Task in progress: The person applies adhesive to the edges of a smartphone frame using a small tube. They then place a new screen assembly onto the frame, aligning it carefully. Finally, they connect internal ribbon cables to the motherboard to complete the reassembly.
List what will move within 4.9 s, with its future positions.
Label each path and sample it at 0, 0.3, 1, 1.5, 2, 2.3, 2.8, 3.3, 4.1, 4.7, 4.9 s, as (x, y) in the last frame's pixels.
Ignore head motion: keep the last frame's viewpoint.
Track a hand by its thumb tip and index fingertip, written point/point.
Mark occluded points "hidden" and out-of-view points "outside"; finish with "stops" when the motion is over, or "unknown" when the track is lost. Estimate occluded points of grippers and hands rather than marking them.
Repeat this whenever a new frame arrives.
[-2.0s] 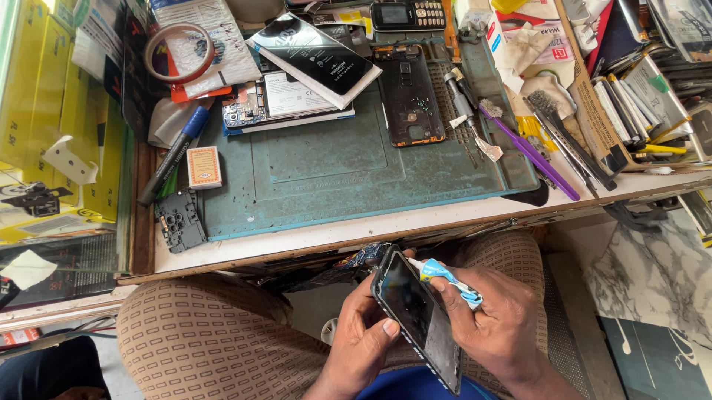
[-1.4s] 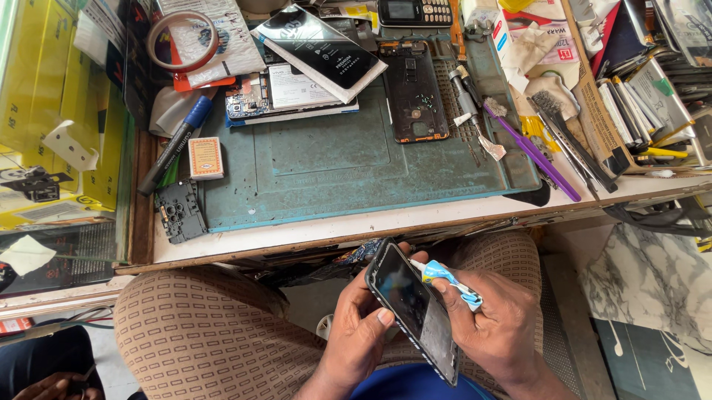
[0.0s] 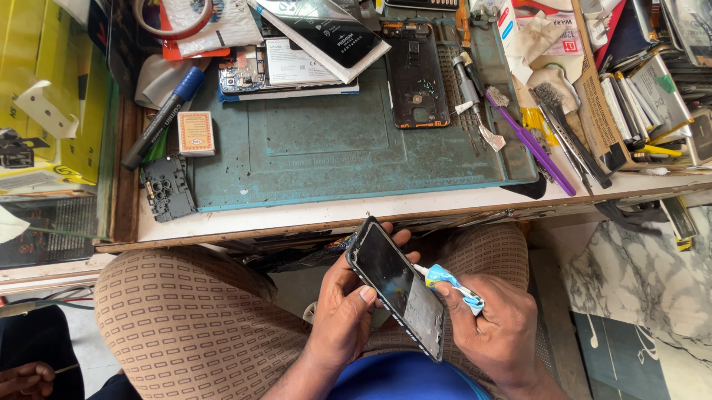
black and silver smartphone frame: (398, 288) (393, 285) (390, 282) (390, 281) (389, 280) (387, 278) (421, 294) (467, 314) (403, 308) (404, 317) (403, 318)
blue and white adhesive tube: (452, 286) (454, 289) (461, 298) (466, 306) (469, 311) (485, 307) (483, 306) (533, 294) (479, 232) (459, 270) (459, 271)
left hand: (372, 290)/(384, 227) (371, 288)/(380, 226) (369, 286)/(377, 224) (367, 287)/(376, 224) (368, 286)/(377, 223) (362, 285)/(373, 220) (391, 332)/(391, 226) (348, 285)/(446, 243) (339, 244)/(442, 241) (348, 245)/(444, 243) (349, 246)/(445, 243)
right hand: (441, 286)/(452, 282) (443, 289)/(455, 286) (450, 298)/(460, 293) (454, 306)/(464, 301) (458, 310)/(468, 306) (474, 308)/(483, 312) (497, 317)/(479, 297) (546, 299)/(529, 284) (463, 238)/(460, 232) (450, 271)/(449, 253) (451, 273)/(449, 255)

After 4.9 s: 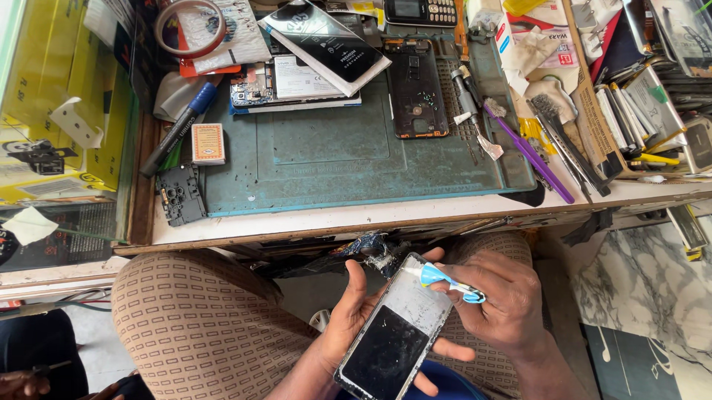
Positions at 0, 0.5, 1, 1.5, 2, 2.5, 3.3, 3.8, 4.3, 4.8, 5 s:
black and silver smartphone frame: (396, 329) (397, 330) (398, 330) (399, 330) (400, 330) (407, 323) (411, 328) (412, 327) (411, 325) stops
blue and white adhesive tube: (449, 282) (452, 280) (454, 277) (455, 277) (456, 277) (458, 275) (433, 286) (436, 284) (438, 280) stops
left hand: (344, 257)/(438, 255) (347, 259)/(440, 257) (348, 259)/(441, 259) (349, 260)/(440, 259) (351, 262)/(441, 265) (355, 274)/(416, 241) (353, 283)/(411, 242) (355, 285)/(415, 244) (354, 284)/(411, 243) stops
right hand: (442, 284)/(440, 267) (443, 282)/(447, 272) (446, 279)/(453, 268) (448, 277)/(453, 266) (452, 276)/(457, 264) (443, 277)/(449, 267) (427, 289)/(436, 274) (428, 286)/(439, 272) (432, 283)/(438, 267) (434, 280)/(440, 264) (436, 279)/(440, 265)

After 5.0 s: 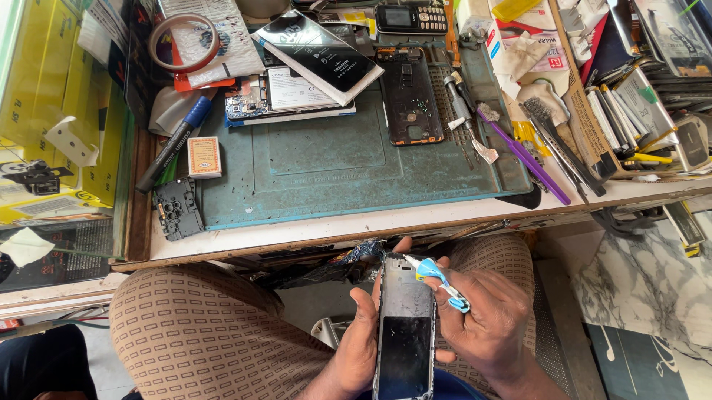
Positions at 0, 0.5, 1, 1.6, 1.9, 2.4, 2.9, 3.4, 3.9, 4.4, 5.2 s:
black and silver smartphone frame: (406, 328) (403, 326) (403, 324) (401, 324) (400, 325) (398, 324) (399, 324) (396, 323) (382, 318) (387, 324) (395, 325)
blue and white adhesive tube: (439, 281) (443, 279) (451, 278) (455, 277) (455, 278) (457, 279) (460, 278) (463, 277) (511, 253) (532, 242) (464, 278)
left hand: (347, 290)/(404, 244) (347, 287)/(400, 243) (344, 287)/(398, 243) (341, 286)/(396, 242) (339, 287)/(393, 241) (338, 285)/(392, 238) (338, 286)/(390, 238) (337, 286)/(387, 237) (319, 266)/(386, 228) (333, 267)/(403, 235) (331, 280)/(404, 248)
right hand: (433, 283)/(436, 269) (439, 282)/(439, 270) (442, 279)/(447, 272) (447, 278)/(450, 273) (448, 277)/(451, 273) (450, 278)/(455, 274) (452, 277)/(455, 273) (451, 276)/(457, 273) (502, 251)/(499, 250) (521, 241)/(519, 238) (448, 281)/(459, 276)

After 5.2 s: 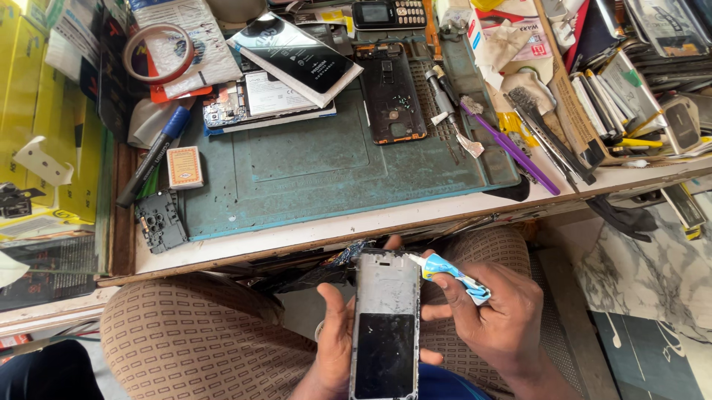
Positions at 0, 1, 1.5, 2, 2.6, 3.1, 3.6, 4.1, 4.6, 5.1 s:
black and silver smartphone frame: (386, 326) (388, 328) (387, 327) (371, 325) (372, 323) (388, 325) stops
blue and white adhesive tube: (453, 276) (447, 278) (442, 277) (484, 260) (529, 233) (445, 268) (418, 273) (423, 273) (428, 275) (434, 276)
left hand: (319, 284)/(393, 248) (327, 282)/(400, 261) (326, 283)/(399, 251) (308, 270)/(383, 234) (309, 272)/(382, 233) (326, 278)/(391, 245) (333, 284)/(397, 247) stops
right hand: (437, 279)/(448, 274) (434, 281)/(444, 279) (430, 279)/(434, 270) (472, 261)/(474, 276) (520, 231)/(514, 233) (432, 272)/(437, 273) (404, 278)/(416, 269) (410, 277)/(424, 273) (415, 277)/(426, 270) (421, 279)/(427, 270)

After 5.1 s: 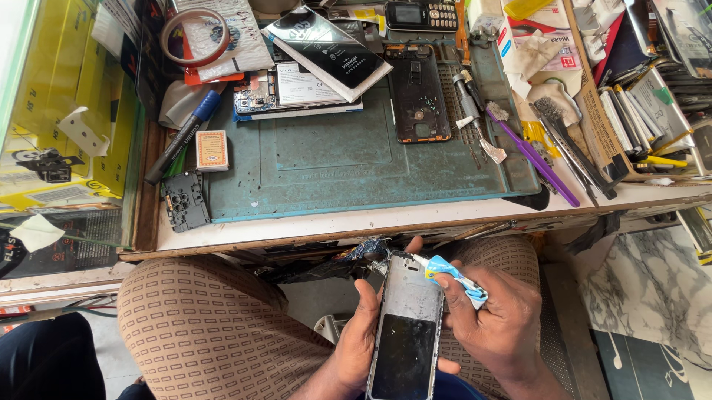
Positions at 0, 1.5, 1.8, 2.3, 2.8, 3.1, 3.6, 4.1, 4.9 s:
black and silver smartphone frame: (407, 327) (384, 314) (390, 316) (393, 316) (392, 317) (393, 316) (391, 316) (388, 318) (384, 319)
blue and white adhesive tube: (454, 278) (492, 262) (478, 267) (475, 269) (474, 270) (477, 271) (483, 266) (480, 266) (490, 256)
left hand: (354, 279)/(415, 244) (324, 261)/(395, 229) (328, 263)/(400, 229) (333, 264)/(402, 229) (332, 263)/(401, 230) (332, 265)/(401, 230) (332, 262)/(400, 228) stops
right hand: (441, 280)/(447, 271) (478, 266)/(476, 269) (463, 268)/(468, 277) (462, 269)/(462, 274) (460, 271)/(459, 277) (462, 268)/(465, 276) (468, 267)/(472, 273) (466, 265)/(469, 269) (480, 259)/(480, 259)

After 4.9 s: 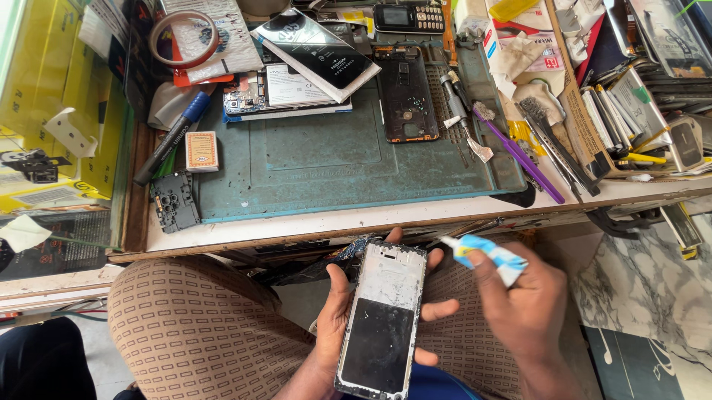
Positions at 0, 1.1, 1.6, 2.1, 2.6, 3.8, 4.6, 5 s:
black and silver smartphone frame: (382, 318) (347, 314) (345, 310) (382, 321) (377, 332) (386, 191) (344, 192) (344, 192)
blue and white adhesive tube: (487, 256) (506, 242) (496, 241) (543, 214) (497, 267) (474, 164) (413, 147) (424, 278)
left hand: (325, 261)/(399, 231) (280, 256)/(370, 212) (274, 258)/(361, 209) (341, 244)/(419, 243) (347, 236)/(428, 258) (285, 234)/(392, 250) (313, 256)/(404, 281) (373, 294)/(381, 248)
right hand: (477, 259)/(477, 259) (495, 243)/(495, 242) (487, 244)/(485, 243) (525, 226)/(529, 211) (479, 284)/(460, 263) (439, 184)/(454, 163) (395, 177)/(404, 167) (404, 307)/(408, 258)

